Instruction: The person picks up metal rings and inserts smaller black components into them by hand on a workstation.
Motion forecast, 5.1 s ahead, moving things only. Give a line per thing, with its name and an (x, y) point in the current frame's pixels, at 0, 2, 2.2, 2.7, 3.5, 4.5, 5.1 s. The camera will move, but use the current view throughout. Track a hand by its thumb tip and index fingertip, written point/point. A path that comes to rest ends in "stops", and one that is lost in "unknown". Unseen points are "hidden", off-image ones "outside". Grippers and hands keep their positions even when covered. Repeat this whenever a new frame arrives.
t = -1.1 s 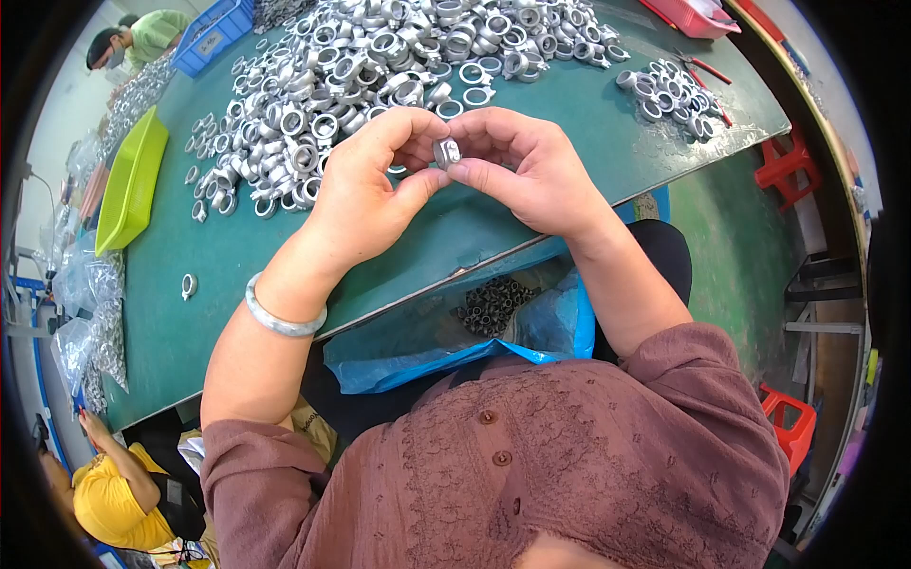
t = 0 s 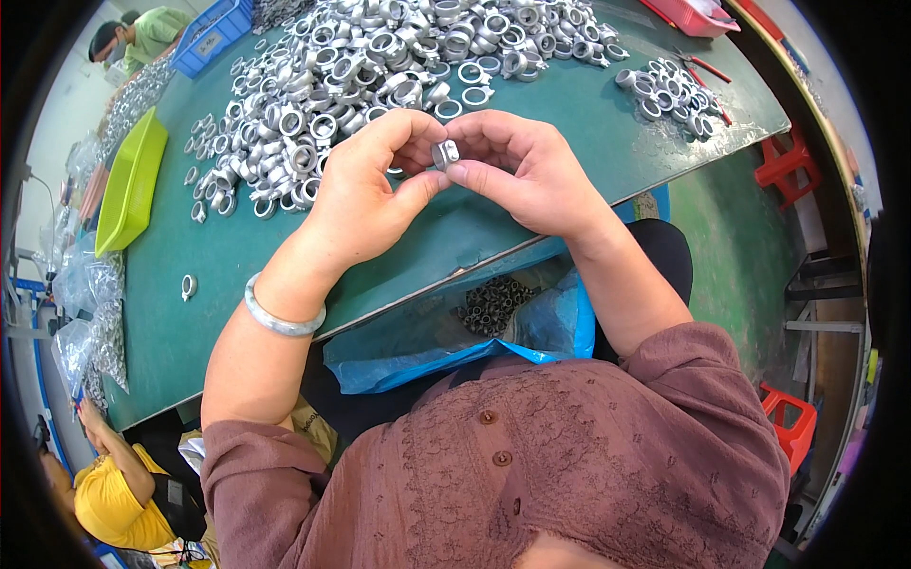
silver metal ring: (446, 154) (448, 157) (448, 157) (445, 145) (441, 140) (453, 154) (468, 162)
left hand: (442, 179)/(441, 138) (444, 181)/(446, 141) (444, 182)/(446, 142) (442, 170)/(445, 139) (415, 132)/(443, 136) (425, 142)/(450, 153) (442, 157)/(466, 161)

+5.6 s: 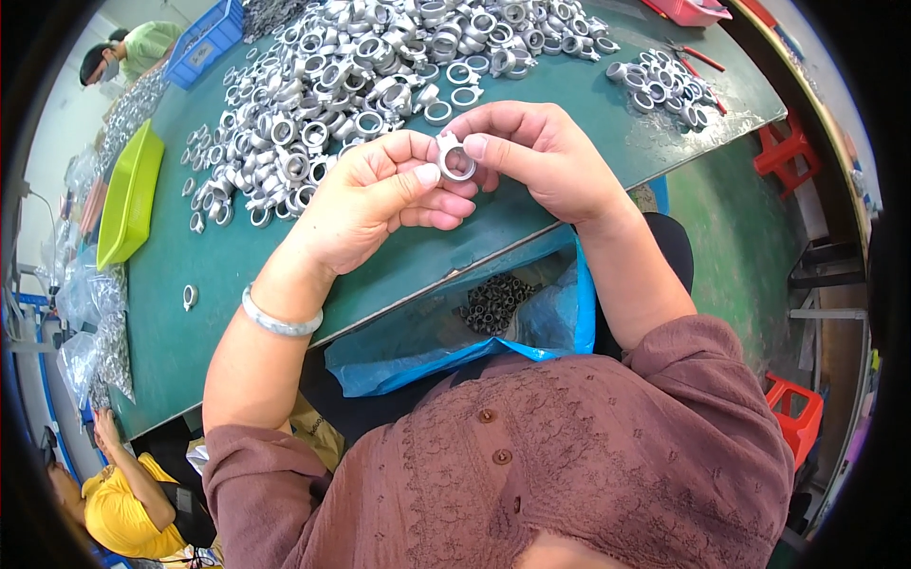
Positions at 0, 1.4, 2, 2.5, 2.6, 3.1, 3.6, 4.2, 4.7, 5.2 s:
silver metal ring: (457, 161) (660, 93) hidden hidden hidden hidden hidden hidden hidden hidden
silver metal ring: hidden hidden hidden (496, 71) (476, 85) (442, 135) (447, 140) stops
right hand: (470, 137)/(449, 141) (668, 102)/(661, 89) (543, 85)/(534, 61) (504, 82)/(498, 75) (489, 107)/(480, 98) (452, 159)/(441, 142) (454, 166)/(439, 144) (453, 172)/(451, 154) (460, 171)/(449, 153) (466, 160)/(450, 152)

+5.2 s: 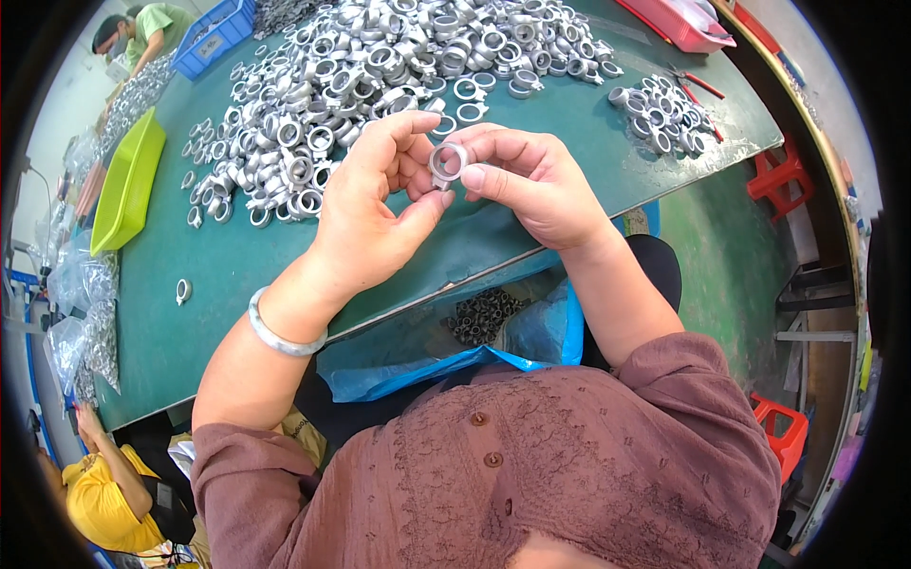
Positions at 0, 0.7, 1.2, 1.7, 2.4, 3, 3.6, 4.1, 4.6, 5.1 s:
silver metal ring: (448, 161) (450, 156) (452, 154) (441, 159) (442, 162) (438, 155) (442, 156) (431, 145) (408, 124) (411, 127)
left hand: (444, 196)/(439, 120) (442, 191)/(435, 117) (437, 191)/(443, 127) (439, 165)/(453, 151) (414, 157)/(455, 136) (423, 162)/(451, 120) (427, 169)/(444, 117) (420, 155)/(435, 111) (394, 137)/(399, 87) (405, 149)/(389, 105)
right hand: (469, 176)/(453, 167) (468, 165)/(447, 160) (470, 163)/(450, 157) (451, 189)/(444, 172) (459, 180)/(463, 133) (461, 173)/(454, 124) (462, 176)/(450, 122) (461, 175)/(453, 120) (455, 178)/(451, 140) (453, 184)/(446, 151)

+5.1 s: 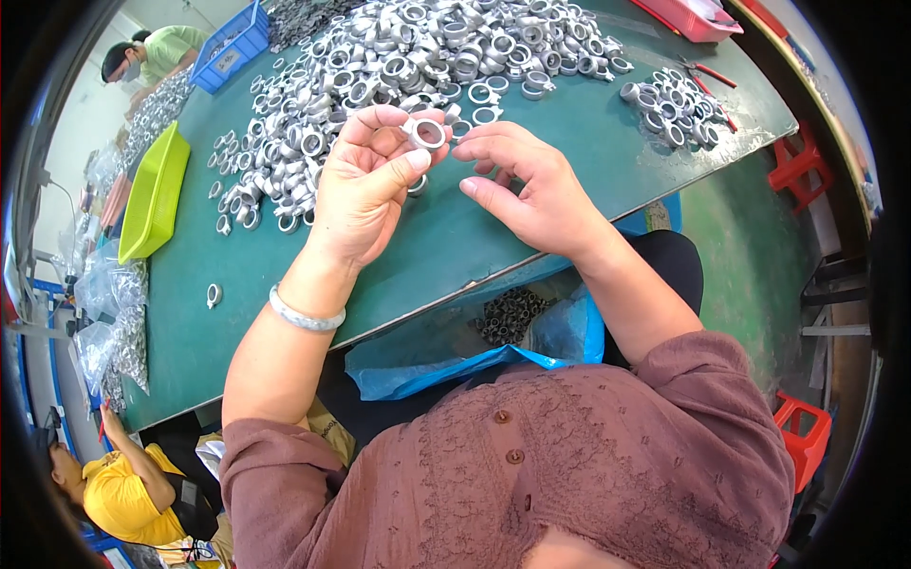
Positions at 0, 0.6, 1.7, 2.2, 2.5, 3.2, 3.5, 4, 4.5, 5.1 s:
silver metal ring: (427, 134) (431, 137) (426, 137) (436, 161) (508, 294) hidden hidden hidden hidden hidden
silver metal ring: hidden hidden hidden hidden hidden (450, 138) (450, 148) (454, 162) stops
left hand: (422, 155)/(405, 114) (417, 150)/(413, 108) (401, 136)/(415, 102) (428, 155)/(439, 121) (504, 305)/(527, 295) (448, 157)/(451, 155) (454, 171)/(454, 138) (460, 187)/(454, 140) (457, 186)/(444, 142) (461, 187)/(438, 134)
right hand: (471, 186)/(462, 155) (472, 183)/(454, 132) (475, 179)/(464, 150) (490, 160)/(481, 143) (495, 146)/(489, 130) (473, 148)/(469, 141) (476, 168)/(468, 155) (475, 174)/(471, 161) (479, 165)/(468, 157) (480, 161)/(469, 162)

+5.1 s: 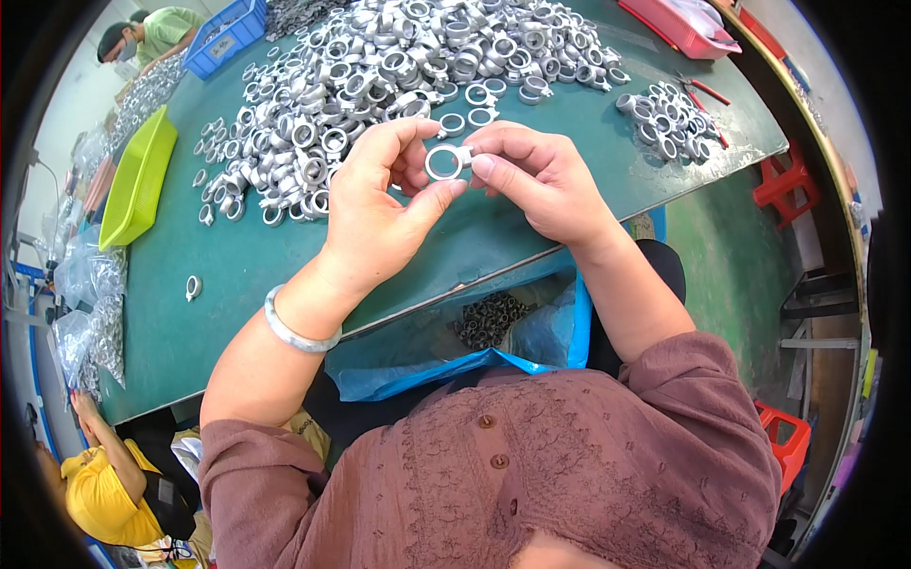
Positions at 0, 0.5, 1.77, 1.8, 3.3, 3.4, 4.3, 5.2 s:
silver metal ring: (446, 162) (447, 162) (436, 141) (436, 141) hidden hidden hidden hidden
silver metal ring: (480, 117) (480, 117) (480, 117) (480, 117) (462, 167) (461, 167) stops
left hand: (455, 188)/(436, 131) (455, 188)/(436, 132) (418, 146)/(444, 121) (417, 145)/(445, 121) (458, 184)/(465, 175) (459, 184)/(464, 173) (449, 168)/(465, 173) (428, 153)/(457, 162)
right hand: (476, 162)/(465, 162) (476, 160)/(468, 162) (490, 148)/(473, 146) (491, 147)/(473, 146) (486, 164)/(473, 146) stops

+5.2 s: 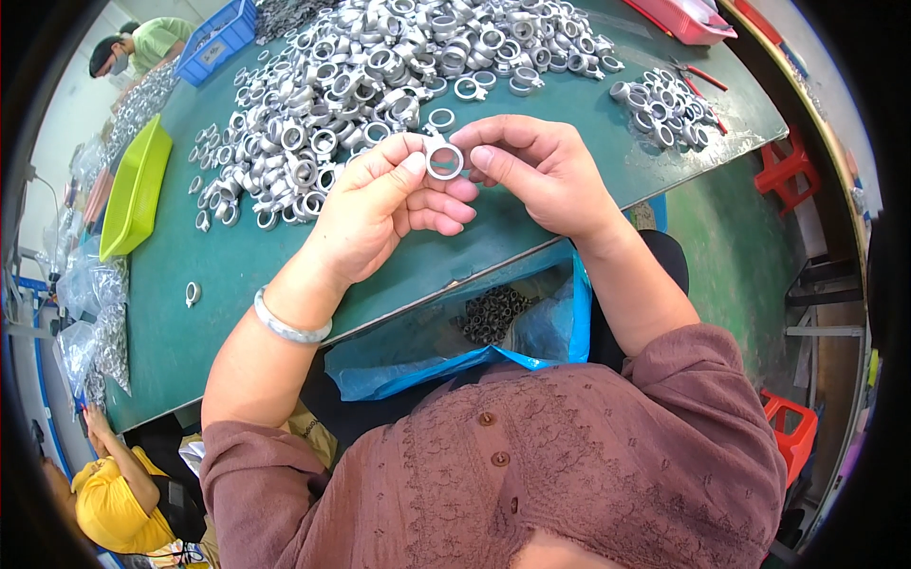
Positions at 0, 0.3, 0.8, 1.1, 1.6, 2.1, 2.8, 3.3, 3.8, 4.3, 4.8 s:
silver metal ring: (444, 161) (444, 169) (443, 171) (449, 164) (443, 160) (446, 163) (494, 280) hidden hidden hidden hidden
silver metal ring: hidden hidden hidden hidden hidden hidden (394, 176) (398, 176) (401, 176) (446, 158) (444, 157)
left hand: (416, 150)/(447, 157) (418, 151)/(447, 159) (421, 155)/(446, 161) (426, 155)/(455, 143) (424, 157)/(454, 135) (428, 159)/(455, 135) (488, 294)/(502, 268) (435, 187)/(436, 155) (399, 189)/(392, 177) (443, 184)/(446, 167) (442, 185)/(438, 166)
right hand: (478, 156)/(455, 141) (475, 168)/(453, 147) (472, 173)/(452, 147) (469, 173)/(453, 149) (472, 162)/(454, 148) (476, 160)/(456, 148) (482, 145)/(469, 133) (475, 154)/(462, 147) (467, 162)/(457, 158) (466, 168)/(452, 149) (468, 172)/(459, 154)

